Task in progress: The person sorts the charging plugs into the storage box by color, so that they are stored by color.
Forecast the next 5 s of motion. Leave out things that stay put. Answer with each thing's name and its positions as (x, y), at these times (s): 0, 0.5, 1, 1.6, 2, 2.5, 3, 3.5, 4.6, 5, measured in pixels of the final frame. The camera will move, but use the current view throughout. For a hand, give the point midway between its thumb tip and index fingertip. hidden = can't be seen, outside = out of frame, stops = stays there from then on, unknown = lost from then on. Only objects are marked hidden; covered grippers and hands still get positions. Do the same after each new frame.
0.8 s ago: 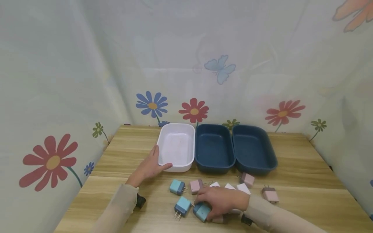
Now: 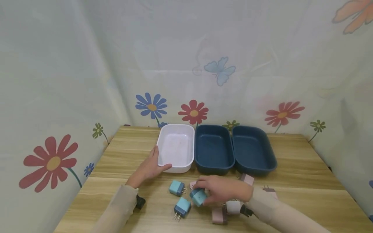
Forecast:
teal charging plug: (199, 197) (195, 177) (191, 161) (188, 152) (187, 149) stops
right hand: (194, 195) (190, 175) (187, 161) (184, 151) (182, 149) (181, 148) (181, 148) (183, 145) (182, 175) (180, 192)

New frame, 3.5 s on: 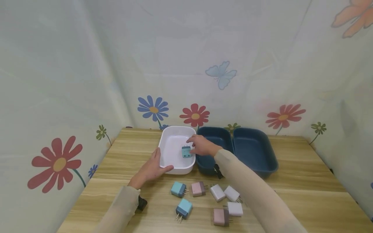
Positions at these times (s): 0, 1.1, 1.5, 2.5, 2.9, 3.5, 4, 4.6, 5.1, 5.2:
teal charging plug: (184, 208) (184, 208) (184, 208) (185, 208) (186, 209) (189, 203) (189, 181) (191, 165) (188, 157) (187, 157)
right hand: (184, 147) (183, 177) (182, 194) (182, 204) (183, 206) (185, 200) (187, 180) (187, 164) (185, 157) (184, 157)

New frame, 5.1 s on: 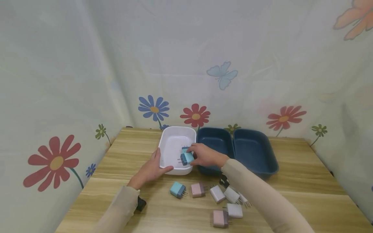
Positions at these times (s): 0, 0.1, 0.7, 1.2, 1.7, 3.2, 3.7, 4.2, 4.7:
teal charging plug: (187, 158) (186, 157) (183, 154) (182, 153) (180, 152) (174, 154) stops
right hand: (184, 158) (183, 157) (180, 154) (178, 152) (177, 150) (182, 174) (177, 186) (173, 189) (174, 190)

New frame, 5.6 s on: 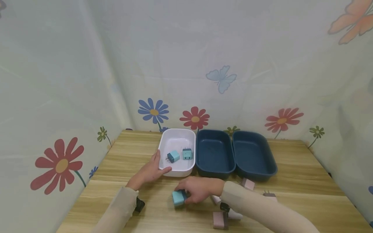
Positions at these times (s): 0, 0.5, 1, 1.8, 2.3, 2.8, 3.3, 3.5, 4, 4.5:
teal charging plug: (180, 198) (184, 188) (190, 173) (189, 159) (187, 159) (184, 160) (184, 163) (179, 165) stops
right hand: (176, 195) (181, 185) (186, 171) (185, 157) (183, 158) (181, 159) (181, 160) (182, 159) (193, 156) (204, 155)

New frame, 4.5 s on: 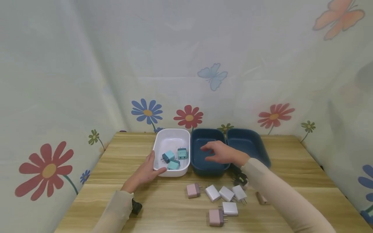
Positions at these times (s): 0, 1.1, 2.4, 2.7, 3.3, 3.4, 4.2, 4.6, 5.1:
white charging plug: (240, 193) (240, 193) (238, 192) (239, 192) (240, 186) (239, 183) (225, 163) (217, 155) (210, 152)
left hand: (157, 158) (171, 157) (192, 157) stops
right hand: (199, 154) (219, 158) (233, 191) (233, 192) (234, 186) (233, 183) (221, 164) (213, 156) (206, 152)

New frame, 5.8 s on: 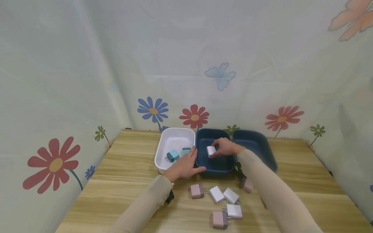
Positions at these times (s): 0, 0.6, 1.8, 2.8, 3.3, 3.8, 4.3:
white charging plug: (234, 211) (234, 211) (234, 211) (234, 211) (234, 210) (236, 208) (235, 189)
right hand: (207, 151) (211, 147) (224, 194) (230, 209) (230, 209) (232, 205) (232, 187)

